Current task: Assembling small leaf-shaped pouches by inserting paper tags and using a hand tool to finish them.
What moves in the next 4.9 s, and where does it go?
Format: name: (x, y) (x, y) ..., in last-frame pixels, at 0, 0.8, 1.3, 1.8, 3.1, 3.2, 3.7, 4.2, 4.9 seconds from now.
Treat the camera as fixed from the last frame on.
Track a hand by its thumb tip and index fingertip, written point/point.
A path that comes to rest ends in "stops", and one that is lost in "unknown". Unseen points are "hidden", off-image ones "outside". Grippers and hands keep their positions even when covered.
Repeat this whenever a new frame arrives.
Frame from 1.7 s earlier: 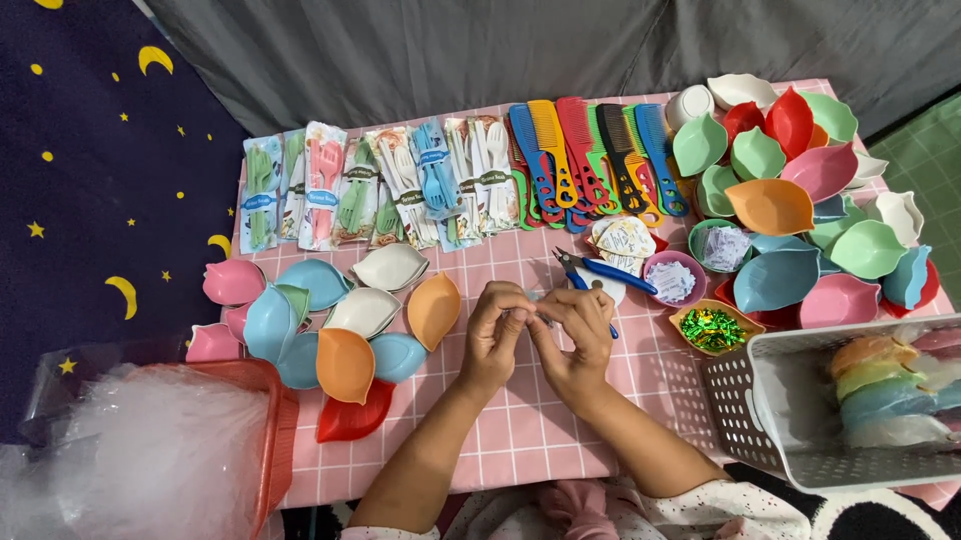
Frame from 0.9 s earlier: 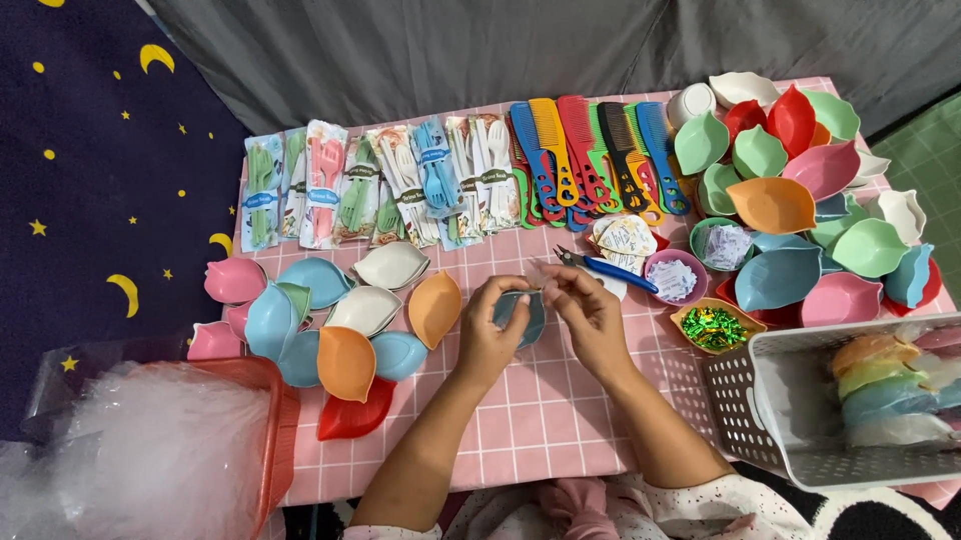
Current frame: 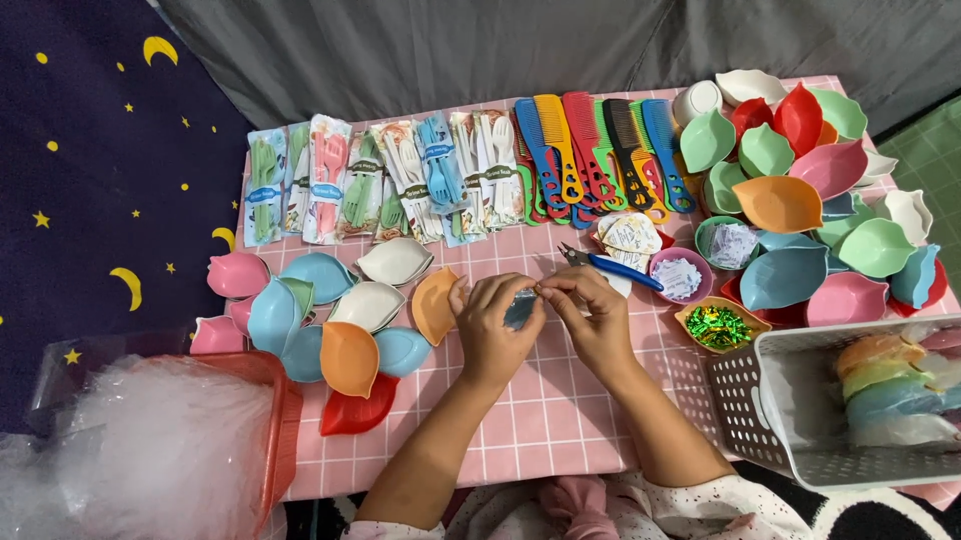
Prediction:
blue leaf dish in tied clear pouch: (520, 309) (533, 324) (548, 328) (550, 314) (530, 336) (531, 336) (530, 324) (513, 312) (531, 275)
left hand: (538, 299)/(535, 286) (543, 295)/(535, 286) (536, 293)/(540, 286) (529, 287)/(521, 294) (514, 282)/(525, 286) (512, 282)/(526, 286) (522, 287)/(516, 272) (538, 295)/(541, 291) (538, 306)/(542, 309)
right hand: (544, 289)/(541, 284) (552, 286)/(548, 282) (548, 282)/(539, 279) (531, 298)/(538, 300) (525, 303)/(527, 299) (524, 305)/(528, 301) (533, 297)/(535, 294) (541, 295)/(539, 288) (550, 317)/(545, 324)

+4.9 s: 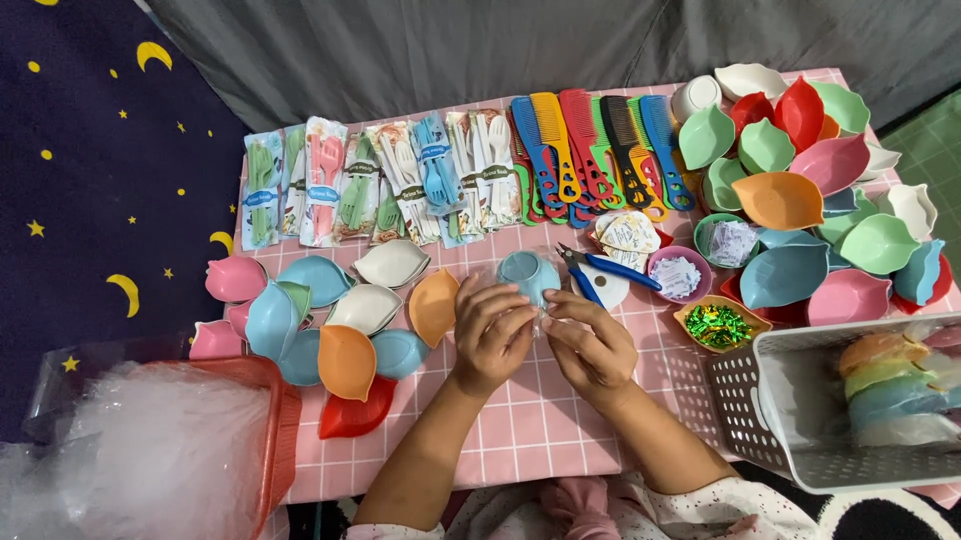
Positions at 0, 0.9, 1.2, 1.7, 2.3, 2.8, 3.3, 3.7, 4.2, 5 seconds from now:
blue leaf dish in tied clear pouch: (527, 278) (539, 280) (546, 285) (539, 324) (548, 312) (545, 316) (529, 325) (507, 330) (571, 296) (611, 356)
left hand: (535, 308)/(538, 311) (530, 309)/(538, 310) (540, 308)/(541, 300) (537, 299)/(537, 296) (534, 296)/(526, 294) (517, 286)/(525, 288) (490, 279)/(498, 281) (473, 270)/(481, 273) (562, 333)/(527, 283) (625, 393)/(575, 329)
right hand: (545, 319)/(541, 327) (548, 311)/(543, 318) (550, 307)/(546, 313) (551, 292)/(550, 290) (527, 302)/(539, 299) (526, 302)/(539, 300) (579, 278)/(555, 276) (518, 311)/(508, 292) (617, 270)/(597, 258) (668, 322)/(658, 312)

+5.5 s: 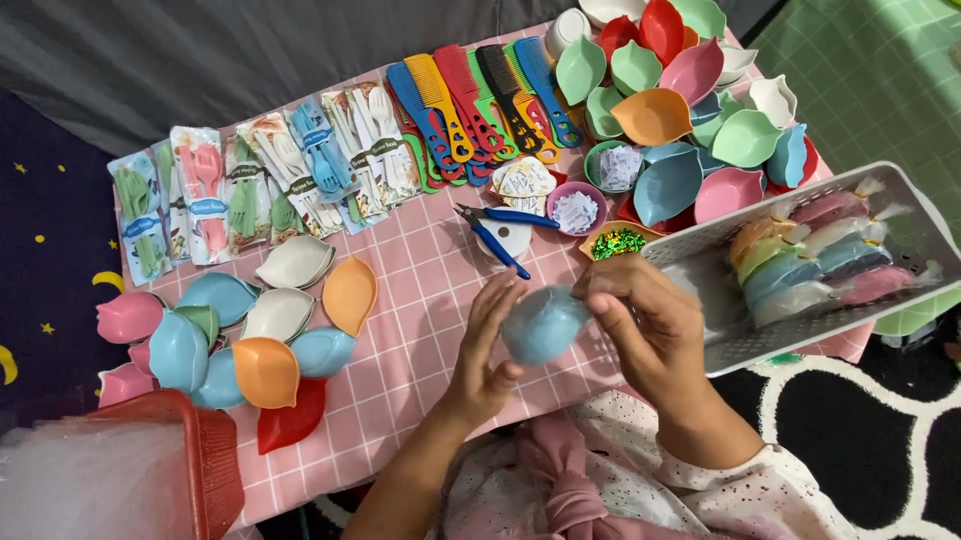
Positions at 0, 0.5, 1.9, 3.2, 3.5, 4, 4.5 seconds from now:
blue leaf dish in tied clear pouch: (544, 324) (554, 321) (706, 255) (686, 279) stops
clear plastic bag: hidden hidden hidden hidden hidden (146, 501) (325, 483)
left hand: (513, 377)/(519, 286) (534, 372)/(537, 295) (433, 315)/(453, 308) (195, 508)/(176, 504) (151, 522)/(109, 528) (130, 530)/(130, 531) (254, 451)/(271, 438)
right hand: (584, 295)/(580, 302) (599, 272)/(595, 291) (718, 255)/(746, 249) (709, 259)/(748, 225) (713, 256)/(754, 226) (713, 259)/(748, 227) (736, 182)/(762, 173)

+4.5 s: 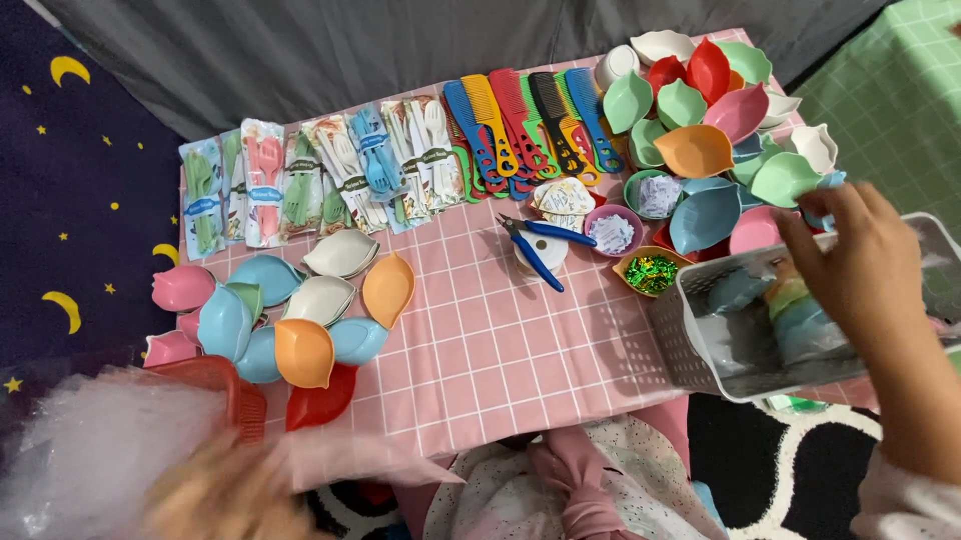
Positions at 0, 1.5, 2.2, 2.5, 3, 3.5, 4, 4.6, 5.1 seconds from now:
orange leaf dish: (694, 152) (555, 250) (525, 311) (523, 328) (520, 343) (521, 334) (473, 300) (476, 299) (485, 302)
clear plastic bag: (360, 457) (511, 366) (505, 389) (502, 384) (510, 380) (511, 367) (475, 328) stops
left hand: (299, 418)/(316, 408) (531, 318)/(528, 315) (477, 325)/(493, 316) (479, 338)/(494, 314) (489, 304)/(545, 313) (494, 288)/(545, 295) (441, 260)/(493, 266) (443, 259)/(495, 265) (450, 257)/(503, 268)
right hand: (777, 216)/(803, 210) (587, 209)/(581, 206) (542, 274)/(543, 271) (535, 289)/(535, 289) (534, 301)/(536, 301) (535, 289)/(537, 289) (635, 175)/(638, 180) (635, 187)/(658, 179) (565, 192)/(555, 178)

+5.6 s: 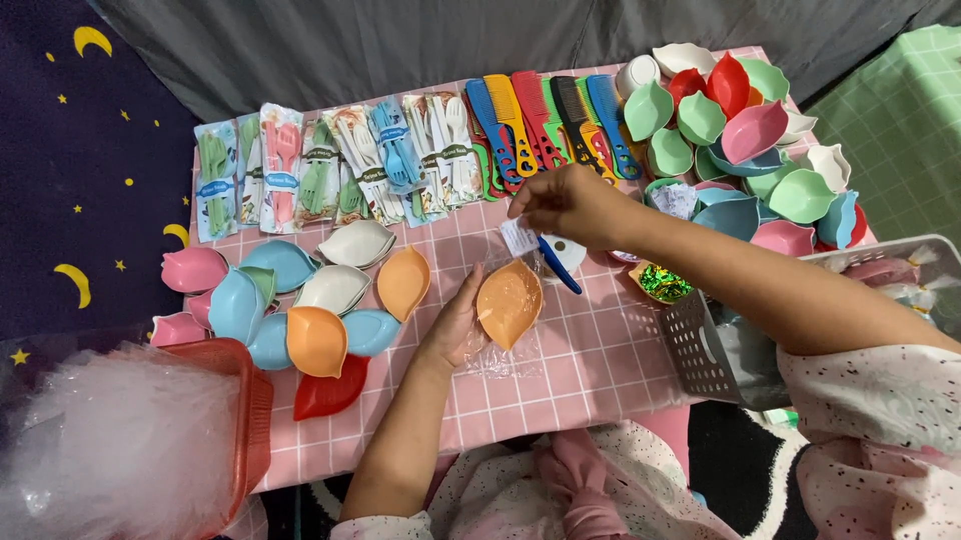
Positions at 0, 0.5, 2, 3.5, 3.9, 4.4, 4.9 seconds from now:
orange leaf dish: (509, 303) (510, 308) (508, 325) (477, 284) (479, 291) (481, 300) (498, 335)
clear plastic bag: (505, 324) (505, 328) (505, 334) (474, 280) (475, 284) (479, 290) (500, 316)
small white paper tag: (518, 237) (524, 268) (508, 340) (481, 297) (483, 302) (486, 316) (491, 345)
left hand: (474, 259)/(517, 267) (480, 259)/(524, 270) (494, 285)/(511, 276) (445, 259)/(459, 239) (438, 256)/(446, 249) (435, 256)/(447, 253) (488, 281)/(497, 282)
right hand: (528, 227)/(515, 223) (523, 252)/(511, 254) (513, 280)/(510, 269) (483, 245)/(482, 241) (494, 248)/(491, 243) (495, 261)/(491, 254) (490, 280)/(485, 270)

